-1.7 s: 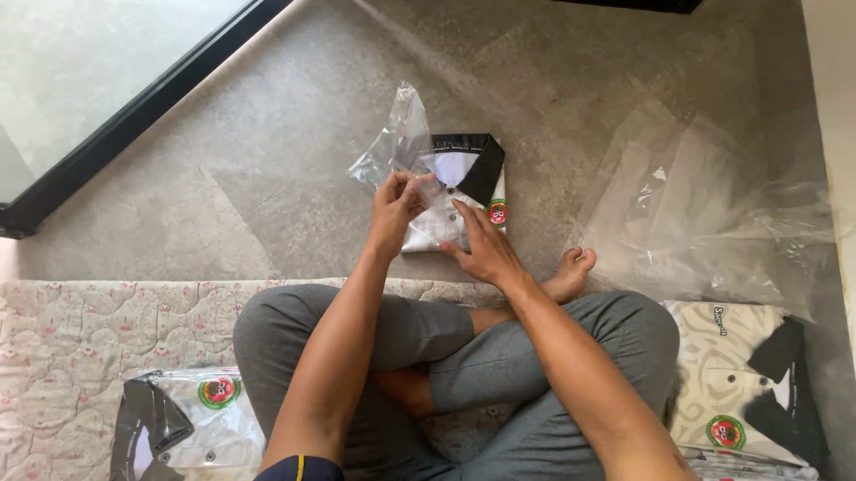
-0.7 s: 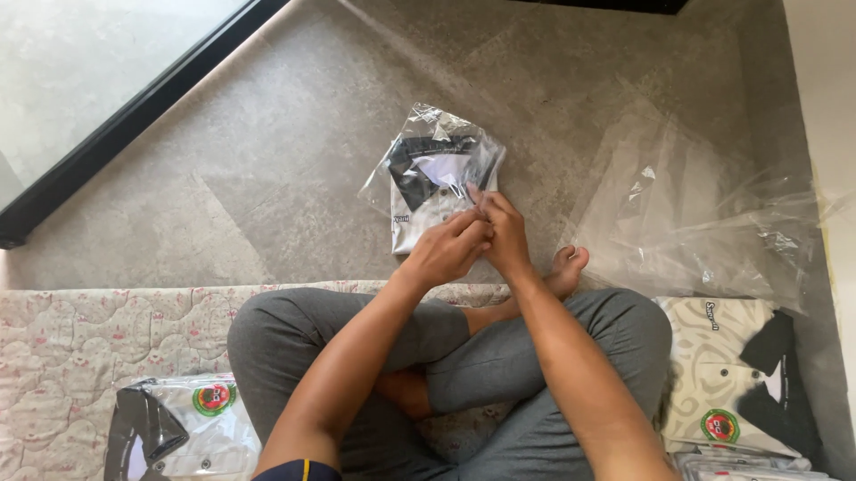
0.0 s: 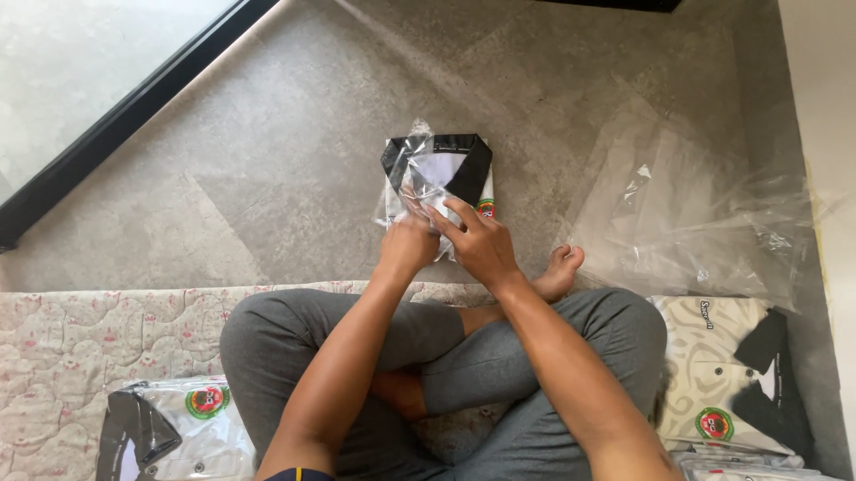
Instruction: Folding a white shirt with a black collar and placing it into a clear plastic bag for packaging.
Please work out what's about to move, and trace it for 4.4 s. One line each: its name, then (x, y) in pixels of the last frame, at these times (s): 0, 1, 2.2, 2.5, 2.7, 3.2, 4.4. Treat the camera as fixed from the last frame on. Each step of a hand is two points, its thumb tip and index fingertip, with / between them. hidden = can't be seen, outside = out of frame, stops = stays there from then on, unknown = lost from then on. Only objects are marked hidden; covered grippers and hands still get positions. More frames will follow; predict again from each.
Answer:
white polo shirt with black collar: (439, 192) (439, 192) (438, 193) (433, 187) (434, 184) (463, 192) (458, 216)
clear plastic bag: (416, 184) (427, 167) (316, 210) (319, 201) (319, 198) (325, 202) (323, 186)
left hand: (433, 234)/(423, 231) (440, 240)/(444, 209) (368, 247)/(373, 227) (391, 230)/(385, 210) (397, 236)/(380, 212) (396, 238)/(383, 209) (430, 253)/(404, 204)
right hand: (452, 224)/(428, 209) (446, 231)/(428, 222) (449, 252)/(450, 218) (433, 234)/(419, 215) (426, 227)/(420, 207) (461, 219)/(452, 187) (449, 232)/(445, 201)

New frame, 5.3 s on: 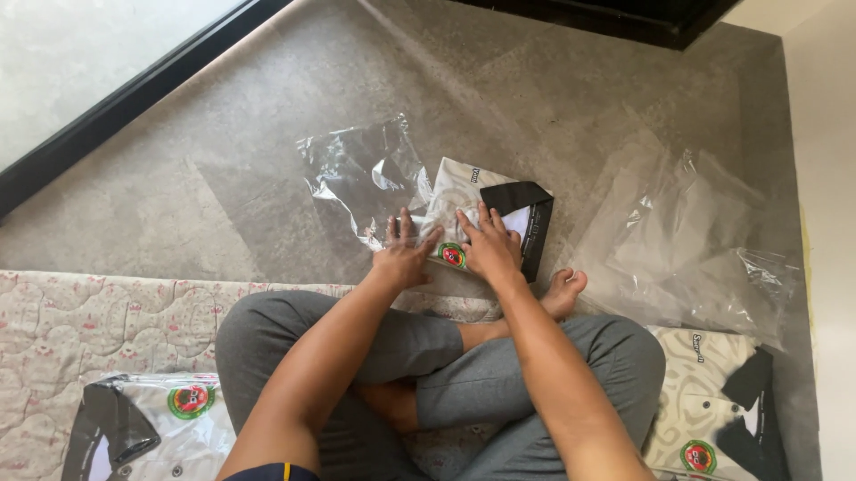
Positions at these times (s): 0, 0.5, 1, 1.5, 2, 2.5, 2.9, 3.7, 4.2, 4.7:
white polo shirt with black collar: (487, 219) (488, 220) (489, 219) (482, 212) (479, 220) (467, 216) (469, 218) (461, 214) stops
clear plastic bag: (369, 184) (377, 193) (353, 176) (336, 176) (323, 181) (300, 164) stops
left hand: (432, 279)/(438, 227) (433, 293)/(443, 244) (440, 259)/(422, 207) (430, 249)/(414, 210) (443, 246)/(405, 193) (431, 237)/(399, 192) (427, 228)/(393, 194) (425, 227)/(407, 228) (433, 216)/(417, 214) (428, 205)/(421, 205)
right hand: (464, 248)/(458, 215) (463, 246)/(458, 214) (487, 214)/(483, 190) (475, 185)/(485, 159) (483, 182)/(488, 171) (501, 182)/(505, 178) (508, 184)/(514, 183) (494, 212)/(516, 203) (487, 206)/(506, 203) (488, 215)/(507, 206)

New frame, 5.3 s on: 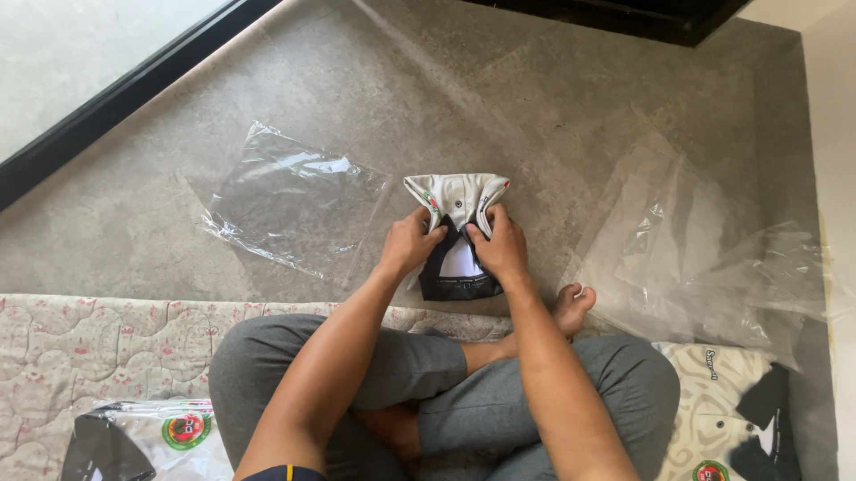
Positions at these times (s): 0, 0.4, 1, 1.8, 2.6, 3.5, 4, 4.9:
white polo shirt with black collar: (457, 234) (452, 237) (448, 237) (454, 245) (477, 243) (491, 253) (487, 258) (499, 267)
clear plastic bag: (297, 203) (297, 203) (297, 203) (297, 203) (297, 203) (297, 203) (297, 203) (301, 222)
left hand: (445, 231)/(431, 226) (449, 234)/(432, 231) (447, 231)/(433, 235) (450, 213)/(449, 239) (440, 261)/(443, 225) (455, 267)/(462, 239) (448, 260)/(453, 239) (403, 234)/(375, 204)
right hand: (470, 228)/(485, 220) (455, 238)/(468, 226) (448, 242)/(453, 227) (443, 249)/(461, 233) (482, 251)/(478, 239) (492, 259)/(489, 241) (462, 275)/(476, 239) (480, 264)/(494, 251)

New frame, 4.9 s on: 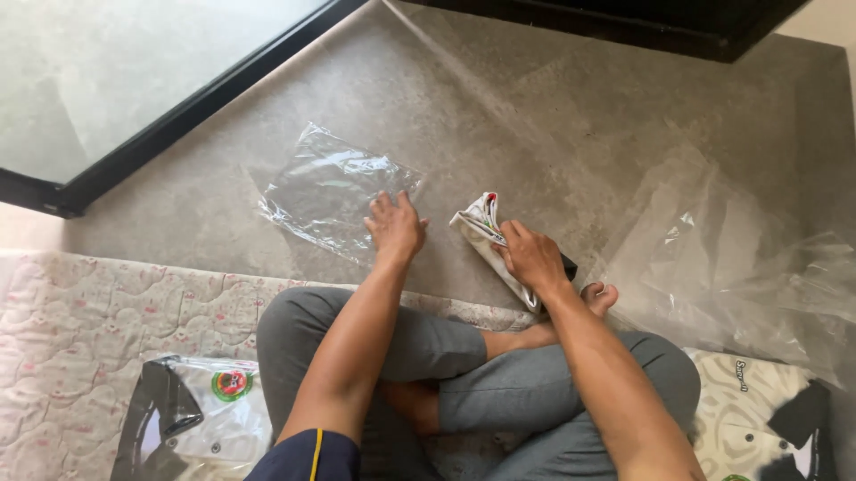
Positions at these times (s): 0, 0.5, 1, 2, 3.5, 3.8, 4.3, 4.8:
white polo shirt with black collar: (512, 254) (497, 258) (479, 264) (476, 253) (484, 245) (489, 236) (500, 235) (506, 230)
clear plastic bag: (340, 195) (392, 166) (389, 160) (427, 158) (483, 177) (498, 193) (503, 195) (507, 209)
left hand: (426, 223)/(402, 195) (416, 215)/(418, 211) (426, 221)/(420, 209) (438, 195)/(441, 193) (458, 181)/(451, 193) (498, 218)/(473, 207) (468, 194)/(463, 207) (503, 246)/(486, 233)
right hand: (494, 250)/(507, 239) (480, 246)/(498, 234) (467, 258)/(480, 247) (460, 250)/(474, 237) (484, 228)/(494, 222) (491, 221)/(504, 216) (501, 219)/(517, 216) (509, 214)/(522, 217)

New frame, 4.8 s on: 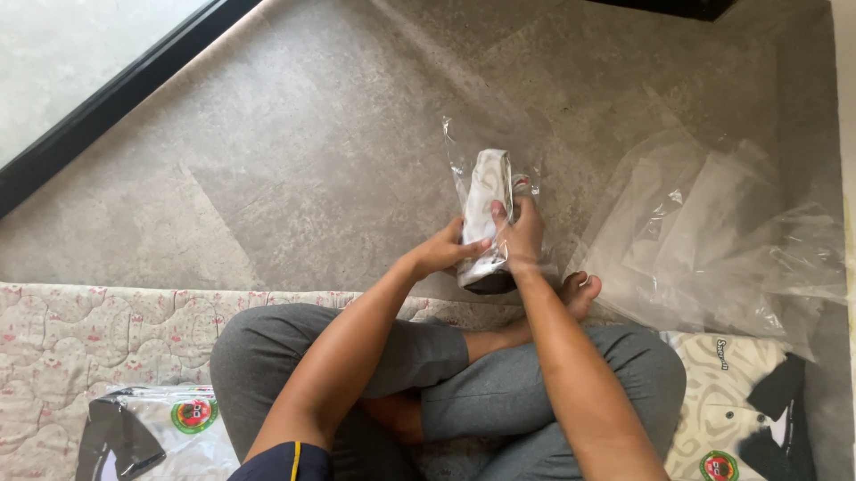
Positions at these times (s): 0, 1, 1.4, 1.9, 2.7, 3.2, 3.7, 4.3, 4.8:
white polo shirt with black collar: (492, 220) (502, 215) (478, 227) (494, 230) (482, 235) stops
clear plastic bag: (492, 198) (507, 205) (490, 213) (499, 221) (491, 229) (493, 230) (492, 230) (489, 235) (486, 236)
left hand: (490, 240)/(472, 224) (471, 211)/(459, 204) (434, 184)/(465, 199) (437, 186)/(441, 196) (445, 210)/(436, 215) (450, 226)/(443, 223) (451, 223)/(447, 225) (439, 216)/(433, 214) (434, 213)/(430, 216)
right hand: (494, 203)/(509, 204) (504, 196)/(521, 201) (474, 206)/(485, 208) (477, 210)/(498, 205) (465, 224)/(486, 212) (468, 223)/(485, 213) (466, 223)/(488, 211) (457, 220)/(488, 210) (457, 223)/(486, 200)

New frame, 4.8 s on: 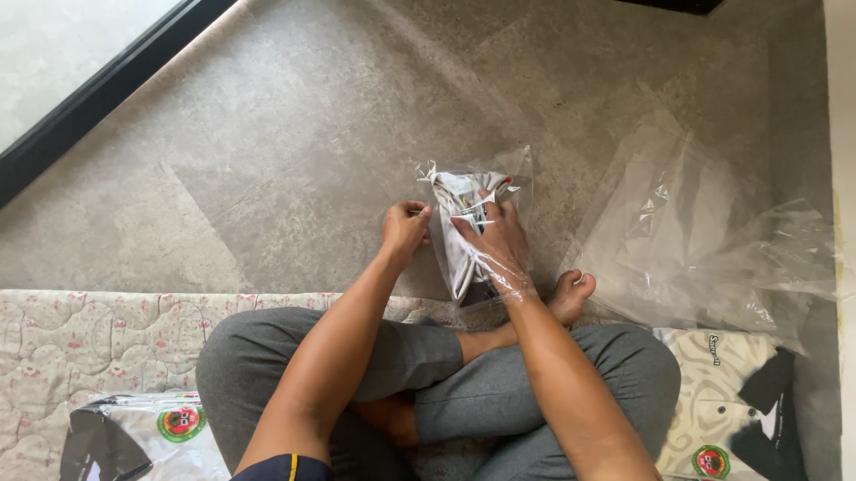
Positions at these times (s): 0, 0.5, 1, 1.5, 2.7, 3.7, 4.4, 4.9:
clear plastic bag: (481, 232) (484, 231) (482, 230) (481, 232) (473, 243) (471, 245) stops
left hand: (429, 209)/(425, 211) (437, 202)/(424, 210) (460, 209)/(428, 204) (435, 187)/(427, 204) (426, 201)/(412, 205) (436, 203)/(414, 203) (422, 197)/(407, 196) (421, 201)/(404, 194)
right hand: (453, 220)/(482, 196) (494, 222)/(501, 193) (483, 222)/(495, 184) (438, 230)/(447, 215) (440, 269)/(429, 234) (439, 254)/(451, 218) (430, 259)/(422, 226) (426, 264)/(421, 232)

